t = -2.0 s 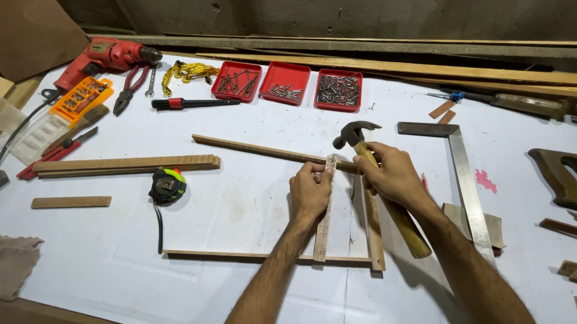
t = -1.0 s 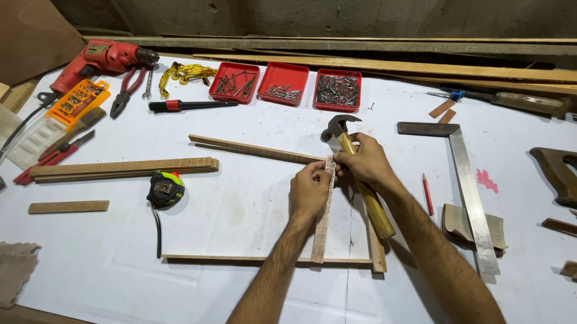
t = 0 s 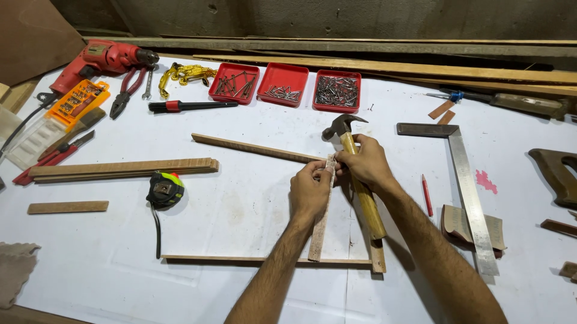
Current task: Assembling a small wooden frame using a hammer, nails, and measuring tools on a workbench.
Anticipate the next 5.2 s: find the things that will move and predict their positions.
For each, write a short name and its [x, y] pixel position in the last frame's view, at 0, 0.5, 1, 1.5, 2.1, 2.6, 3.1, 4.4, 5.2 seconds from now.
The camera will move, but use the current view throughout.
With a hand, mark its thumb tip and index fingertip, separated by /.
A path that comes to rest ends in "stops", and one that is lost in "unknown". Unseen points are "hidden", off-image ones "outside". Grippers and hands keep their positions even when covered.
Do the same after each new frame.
claw hammer with wooden handle: [358, 175] [370, 174] [381, 183] [381, 189] [382, 186] [385, 187] [404, 217] [417, 208] [414, 215]
ladder-like wooden frame: [320, 212] [322, 211] [321, 209] [323, 211] [321, 210] [324, 212] [322, 213] [338, 200] [335, 182]
left hand: [331, 168]/[332, 167] [330, 169]/[328, 168] [330, 166]/[328, 167] [332, 168]/[329, 170] [330, 169]/[329, 172] [333, 173]/[331, 176] [334, 176]/[333, 180] [332, 249]/[347, 223] [335, 242]/[344, 206]
right hand: [339, 152]/[344, 143] [347, 148]/[349, 141] [352, 160]/[355, 159] [352, 164]/[355, 168] [357, 162]/[359, 165] [353, 164]/[358, 170] [373, 200]/[395, 188] [394, 180]/[411, 175] [399, 198]/[420, 177]

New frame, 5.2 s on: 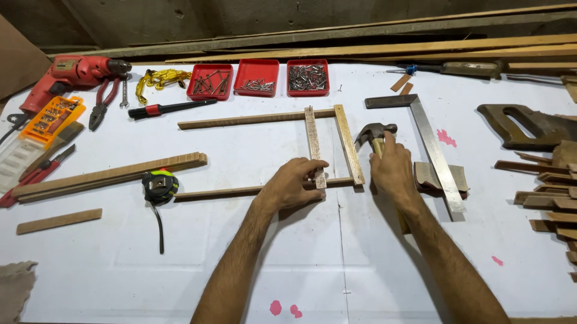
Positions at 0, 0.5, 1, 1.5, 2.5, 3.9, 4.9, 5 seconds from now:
black and green tape measure: [160, 186] [160, 186] [160, 186] [160, 186] [160, 186] [337, 171] [363, 200] [371, 207]
left hand: [323, 198]/[325, 166] [322, 198]/[326, 165] [322, 195]/[323, 170] [318, 191]/[325, 172] [206, 180]/[197, 160] [326, 151]/[325, 154] [345, 141]/[341, 149] [345, 138]/[340, 147]
right hand: [372, 154]/[387, 133] [357, 164]/[359, 151] [336, 186]/[335, 175] [337, 186]/[336, 176] [222, 187]/[217, 172] [324, 174]/[335, 155] [355, 179]/[350, 193] [357, 188]/[356, 202]

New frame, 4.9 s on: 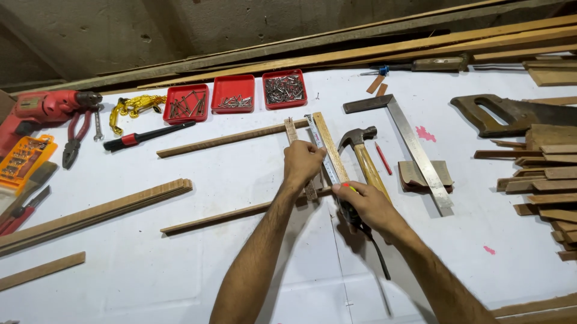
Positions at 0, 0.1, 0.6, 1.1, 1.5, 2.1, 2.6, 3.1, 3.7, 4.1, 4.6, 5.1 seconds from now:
ladder-like wooden frame: [300, 162] [300, 162] [300, 162] [300, 149] [298, 149] [300, 149] [297, 150] [294, 151] [291, 153] [290, 153] stops
left hand: [324, 148]/[321, 157] [324, 145]/[321, 155] [326, 161]/[323, 148] [328, 184]/[332, 169] [326, 182]/[328, 170] [330, 183]/[329, 172] [327, 181]/[325, 177] [327, 182]/[322, 177] [323, 184]/[316, 179] [330, 181]/[319, 179] [330, 182]/[317, 176] [307, 188]/[310, 154]
right hand: [338, 187]/[335, 201] [341, 196]/[342, 209] [342, 191]/[344, 208] [344, 181]/[339, 197] [342, 183]/[342, 202] [344, 184]/[341, 202] [343, 184]/[343, 206] [342, 185]/[342, 206] [351, 176]/[346, 201] [347, 179]/[343, 203] [342, 182]/[337, 202] [336, 185]/[338, 196]

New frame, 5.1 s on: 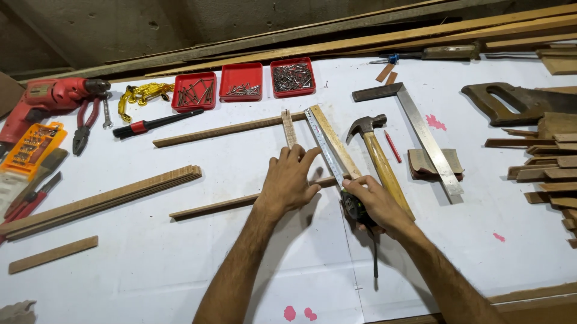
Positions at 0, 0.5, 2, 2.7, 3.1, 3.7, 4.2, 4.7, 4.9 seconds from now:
black and green tape measure: [356, 206] [357, 205] [415, 177] [415, 177] [410, 170] [361, 167] [354, 188] [361, 212] [363, 220]
ladder-like wooden frame: [295, 151] [303, 162] [302, 160] [291, 156] [290, 152] [297, 152] [299, 161] stops
left hand: [316, 184]/[320, 150] [312, 172]/[301, 153] [344, 189]/[336, 187] [335, 189]/[325, 181] [341, 182]/[342, 169] [344, 174]/[342, 157] [339, 169]/[335, 172] [304, 128]/[302, 138] [299, 125]/[295, 129]
right hand: [347, 182]/[348, 193] [350, 183]/[371, 168] [358, 181]/[355, 184] [370, 170]/[372, 166] [389, 178]/[414, 163] [355, 166]/[354, 148] [342, 205]/[342, 170] [346, 205]/[344, 199] [351, 199]/[347, 219]

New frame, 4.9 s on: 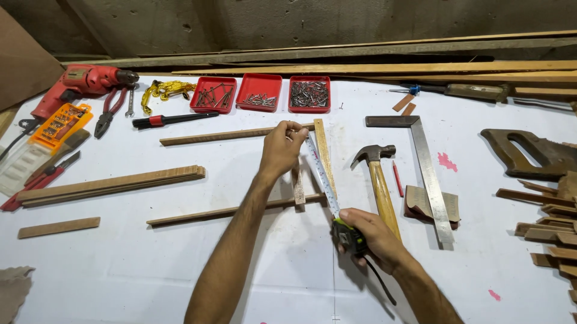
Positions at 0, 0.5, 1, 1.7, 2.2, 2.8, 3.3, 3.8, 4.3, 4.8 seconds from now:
black and green tape measure: [348, 236] [330, 212] [334, 221] [336, 226] [334, 222] [333, 224] [335, 224] [326, 223] [325, 232] [325, 231]
ladder-like wooden frame: [296, 169] [297, 165] [298, 162] [298, 155] [299, 153] [299, 153] [299, 156] stops
left hand: [306, 131]/[302, 135] [308, 191]/[304, 185] [310, 189]/[309, 183] [311, 186]/[315, 181] [311, 185]/[315, 181] [311, 185]/[314, 180] [310, 185]/[314, 180] [306, 180]/[308, 172] [305, 182]/[305, 178] [298, 198]/[304, 177]
right hand: [342, 213]/[335, 232] [328, 186]/[320, 203] [330, 196]/[323, 210] [324, 205]/[328, 218] [323, 204]/[329, 222] [322, 204]/[329, 223] [323, 205]/[328, 223] [315, 200]/[314, 218] [313, 207]/[312, 220] [311, 205]/[316, 219]

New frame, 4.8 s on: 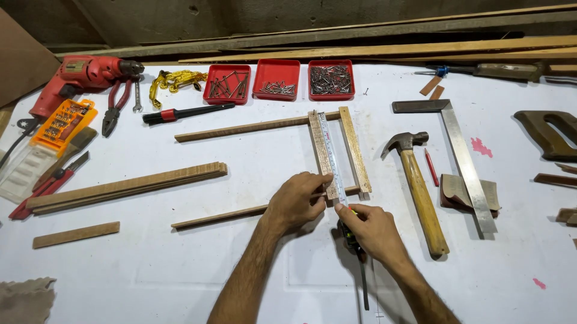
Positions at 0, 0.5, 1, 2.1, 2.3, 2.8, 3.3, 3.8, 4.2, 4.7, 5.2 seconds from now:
black and green tape measure: [351, 230] [351, 228] [351, 230] [368, 197] [385, 196] [381, 201] [394, 197] stops
small metal nail: hidden hidden hidden hidden hidden hidden hidden hidden hidden [328, 58] [344, 113]
left hand: [323, 199]/[328, 177] [324, 195]/[328, 176] [321, 197]/[328, 179] [324, 198]/[323, 188] [320, 199]/[321, 191] [324, 197]/[325, 188] [341, 144]/[338, 141] [330, 68]/[328, 66] [328, 69]/[322, 65] [327, 69]/[324, 63] [345, 115]/[343, 112]
right hand: [338, 206]/[342, 219] [338, 206]/[341, 222] [338, 207]/[341, 220] [348, 200]/[364, 198] [366, 204]/[398, 188] [365, 215]/[397, 187] [376, 141]/[376, 130] [340, 66]/[337, 62] [332, 68]/[330, 62] [331, 60]/[332, 60] [349, 109]/[347, 108]

